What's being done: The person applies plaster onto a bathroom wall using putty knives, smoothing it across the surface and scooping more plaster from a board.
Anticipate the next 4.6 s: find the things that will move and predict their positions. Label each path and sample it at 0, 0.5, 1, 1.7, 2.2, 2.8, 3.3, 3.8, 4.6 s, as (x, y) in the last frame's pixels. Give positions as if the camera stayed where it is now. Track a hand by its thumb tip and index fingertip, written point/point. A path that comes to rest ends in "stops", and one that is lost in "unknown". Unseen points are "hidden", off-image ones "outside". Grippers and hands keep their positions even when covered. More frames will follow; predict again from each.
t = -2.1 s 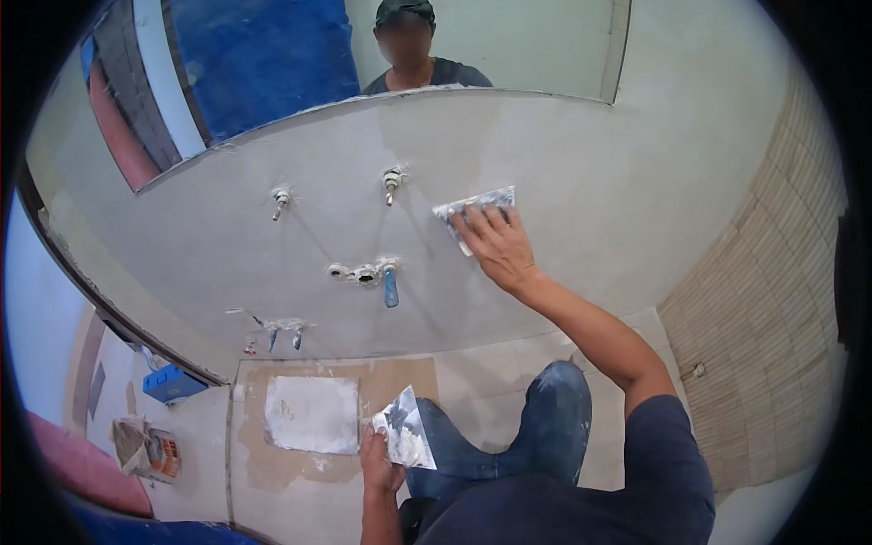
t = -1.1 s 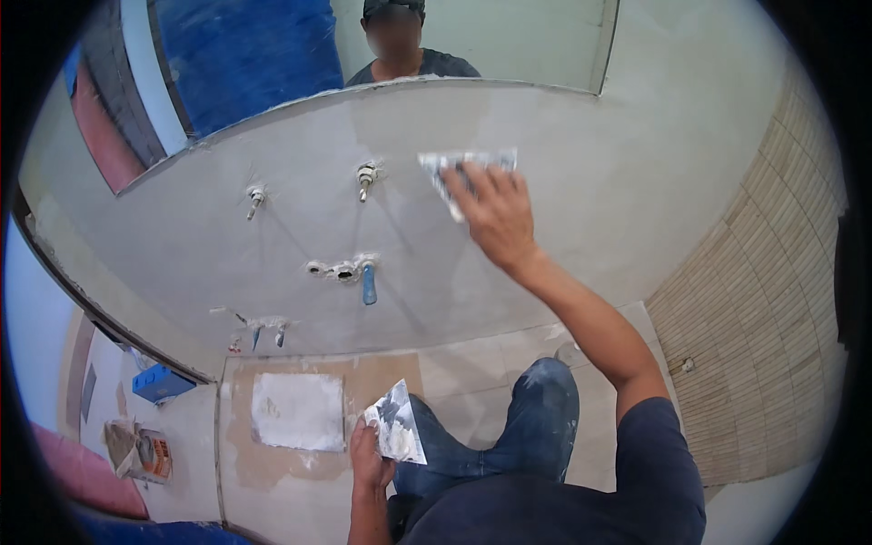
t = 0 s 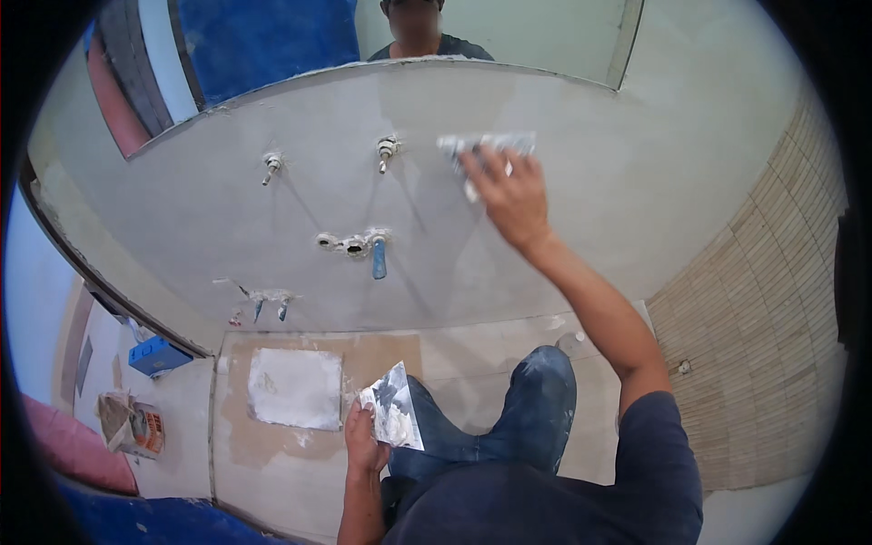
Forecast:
metal putty knife smeared with plaster: (484, 158) (495, 180) (476, 95) (527, 145) (527, 129) (519, 96) (515, 121) (495, 203) (551, 121)
right hand: (483, 176)/(469, 148) (497, 195)/(475, 175) (485, 112)/(456, 82) (529, 162)/(514, 133) (528, 145)/(507, 119) (524, 115)/(499, 81) (519, 137)/(500, 106) (494, 219)/(474, 198) (552, 142)/(534, 110)

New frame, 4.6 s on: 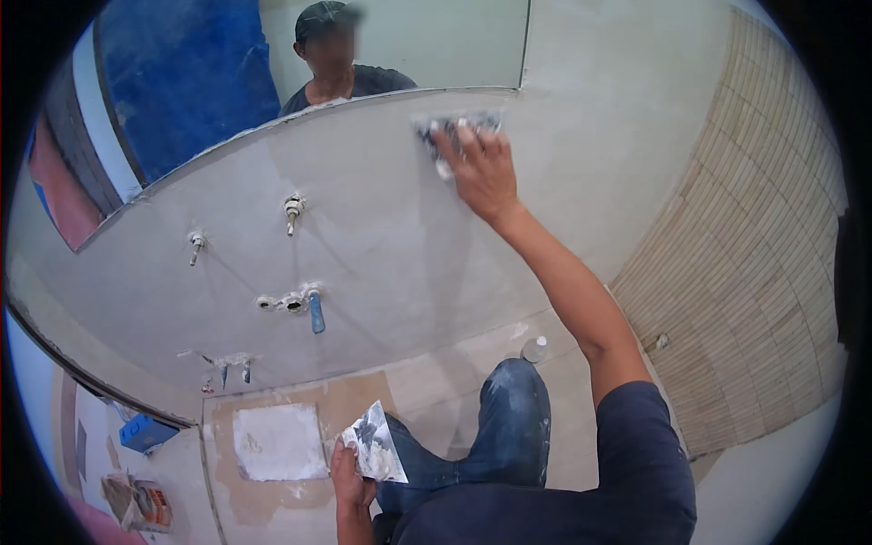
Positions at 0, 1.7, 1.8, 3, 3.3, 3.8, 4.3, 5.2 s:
metal putty knife smeared with plaster: (456, 138) (493, 193) (499, 192) (438, 376) (451, 390) (439, 400) (566, 181) (566, 152)
metal putty knife with a lump of plaster: (375, 446) (374, 444) (375, 444) (388, 376) (395, 391) (397, 391) (380, 426) (374, 427)
left hand: (353, 442)/(358, 425) (350, 439)/(357, 423) (350, 439)/(358, 423) (357, 384)/(362, 369) (363, 375)/(374, 366) (373, 384)/(384, 379) (363, 423)/(370, 412) (352, 426)/(358, 412)
right hand: (462, 158)/(436, 131) (506, 201)/(485, 177) (509, 201)/(491, 174) (457, 388)/(430, 376) (477, 390)/(445, 393) (474, 395)/(435, 413) (569, 195)/(565, 179) (564, 170)/(563, 135)

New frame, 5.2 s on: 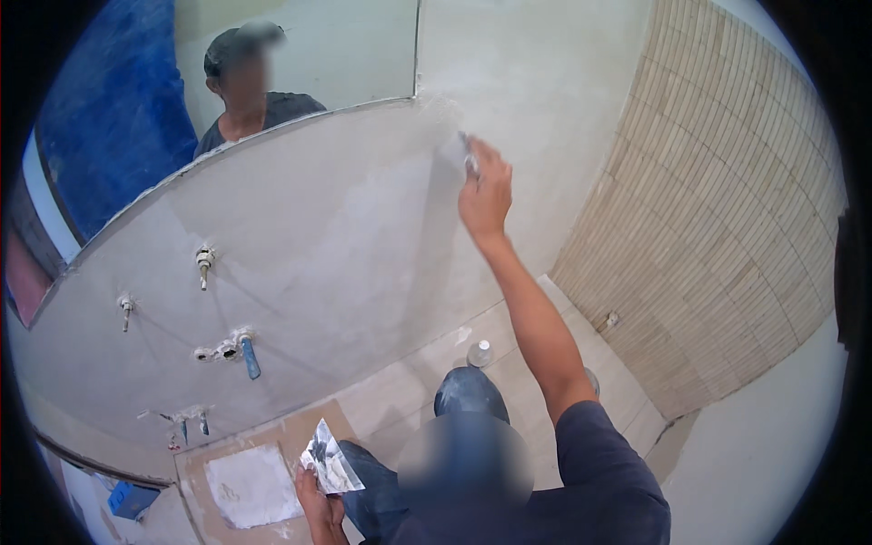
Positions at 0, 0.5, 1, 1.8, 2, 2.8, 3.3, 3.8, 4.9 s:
metal putty knife smeared with plaster: (467, 154) (409, 188) (453, 124) (453, 146) (359, 200) (353, 202) (425, 158) (360, 217) (407, 169)
right hand: (468, 174)/(462, 138) (431, 199)/(403, 172) (473, 143)/(440, 122) (442, 159)/(455, 137) (366, 224)/(362, 189) (365, 217)/(340, 197) (430, 183)/(425, 149) (382, 230)/(369, 199) (405, 190)/(406, 158)

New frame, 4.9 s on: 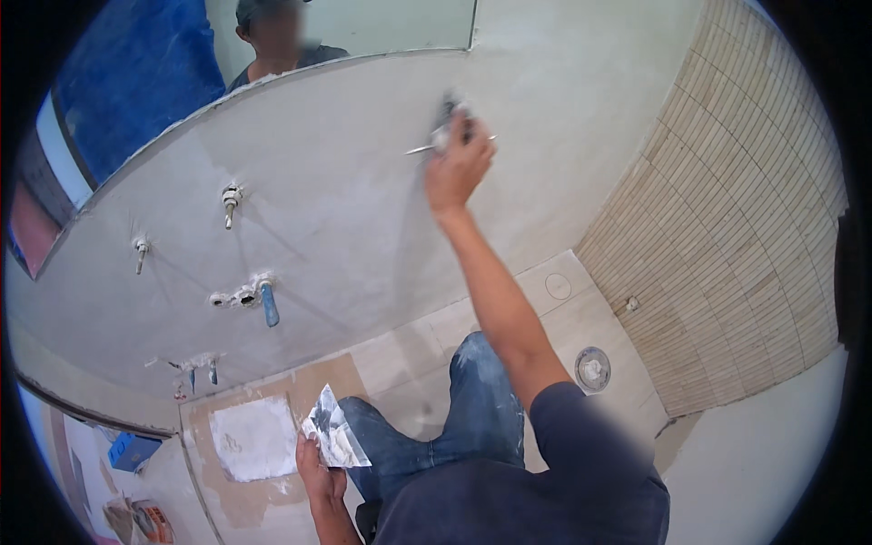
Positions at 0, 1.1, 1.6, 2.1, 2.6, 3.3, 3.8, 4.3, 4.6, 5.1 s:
metal putty knife smeared with plaster: (452, 123) (529, 120) (525, 140) (418, 145) (531, 131) (508, 157) (390, 271) (411, 355) (414, 372) (412, 374)
metal putty knife with a lump of plaster: (334, 431) (330, 433) (332, 428) (341, 422) (342, 428) (336, 428) (348, 367) (339, 364) (358, 387) (309, 382)
left hand: (313, 431)/(316, 414) (308, 434)/(312, 418) (310, 428)/(314, 411) (319, 422)/(323, 405) (320, 426)/(324, 409) (314, 428)/(316, 410) (326, 374)/(329, 357) (310, 374)/(315, 358) (324, 373)/(332, 363) (291, 386)/(298, 371)
right hand: (448, 144)/(453, 111) (516, 129)/(523, 104) (517, 138)/(525, 122) (438, 167)/(435, 131) (520, 142)/(532, 126) (497, 155)/(511, 146) (395, 290)/(382, 258) (433, 361)/(403, 351) (449, 362)/(408, 378) (446, 371)/(411, 377)

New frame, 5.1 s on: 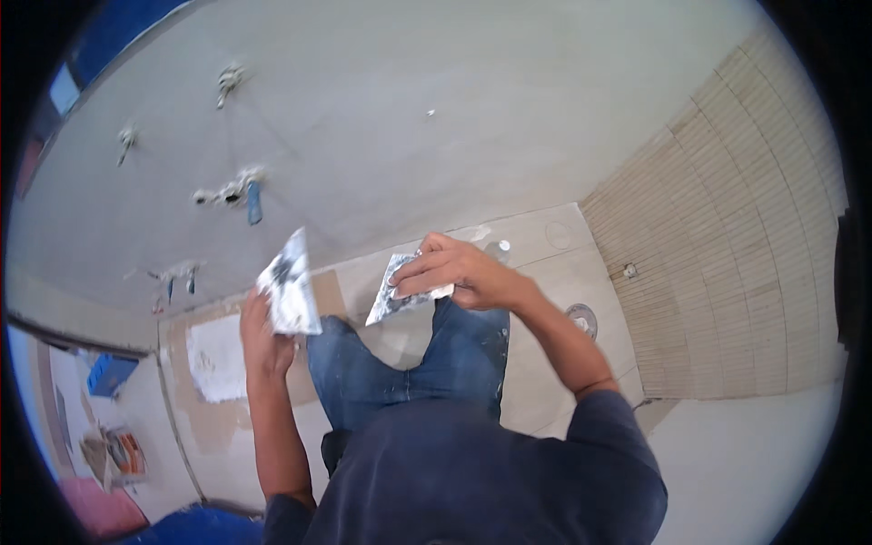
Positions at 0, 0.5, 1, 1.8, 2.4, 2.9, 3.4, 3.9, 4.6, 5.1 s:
metal putty knife smeared with plaster: (403, 286) (513, 156) (557, 139) (358, 125) (443, 82) (380, 82) (512, 121) (328, 110) (369, 149) (428, 109)
metal putty knife with a lump of plaster: (290, 287) (297, 352) (291, 351) (291, 350) (285, 358) (306, 351) (292, 359) (295, 353) (297, 357) (295, 360)
left hand: (270, 289)/(280, 274) (281, 351)/(287, 335) (271, 352)/(278, 338) (272, 350)/(280, 333) (266, 359)/(272, 340) (284, 347)/(292, 327) (273, 358)/(278, 339) (272, 351)/(279, 331) (273, 354)/(279, 334) (272, 358)/(277, 340)
right hand: (440, 289)/(402, 288) (509, 161)/(506, 157) (554, 138)/(553, 133) (368, 145)/(373, 107) (433, 100)/(458, 70) (388, 102)/(372, 72) (499, 121)/(511, 114) (333, 131)/(331, 92) (381, 158)/(357, 138) (418, 128)/(430, 93)

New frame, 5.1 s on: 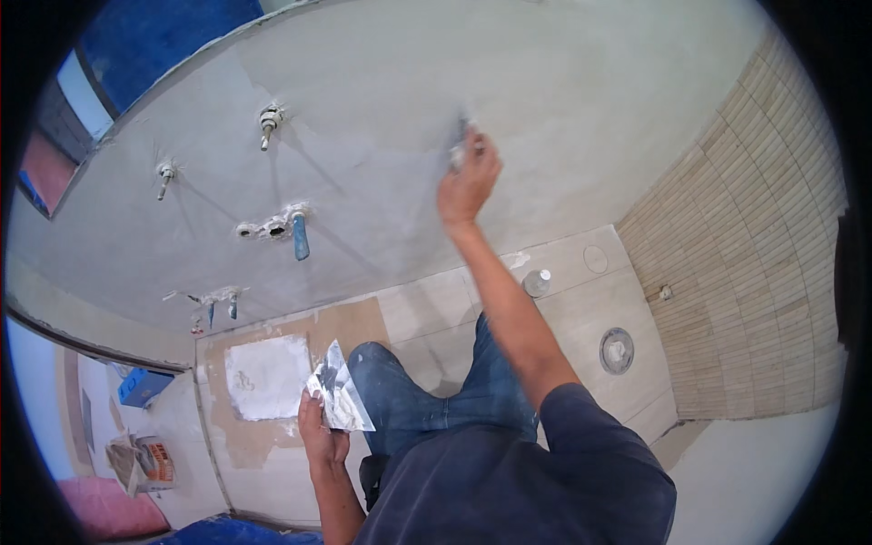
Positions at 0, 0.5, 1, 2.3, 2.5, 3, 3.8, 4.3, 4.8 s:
metal putty knife smeared with plaster: (463, 142) (555, 169) (487, 152) (423, 134) (542, 151) (416, 186) (553, 181) (434, 172) (575, 154)
metal putty knife with a lump of plaster: (339, 392) (331, 393) (342, 384) (359, 374) (357, 375) (350, 380) (344, 384) (347, 379) (340, 387)
left hand: (316, 390)/(321, 372) (309, 394)/(315, 376) (317, 383)/(325, 366) (334, 369)/(343, 351) (334, 371)/(342, 352) (327, 376)/(334, 357) (321, 380)/(327, 362) (323, 374)/(331, 355) (317, 385)/(324, 367)
right hand: (455, 161)/(465, 126) (545, 170)/(557, 157) (498, 165)/(514, 143) (431, 155)/(430, 118) (539, 152)/(548, 139) (436, 205)/(435, 168) (547, 179)/(552, 177) (434, 187)/(453, 160) (560, 156)/(569, 152)

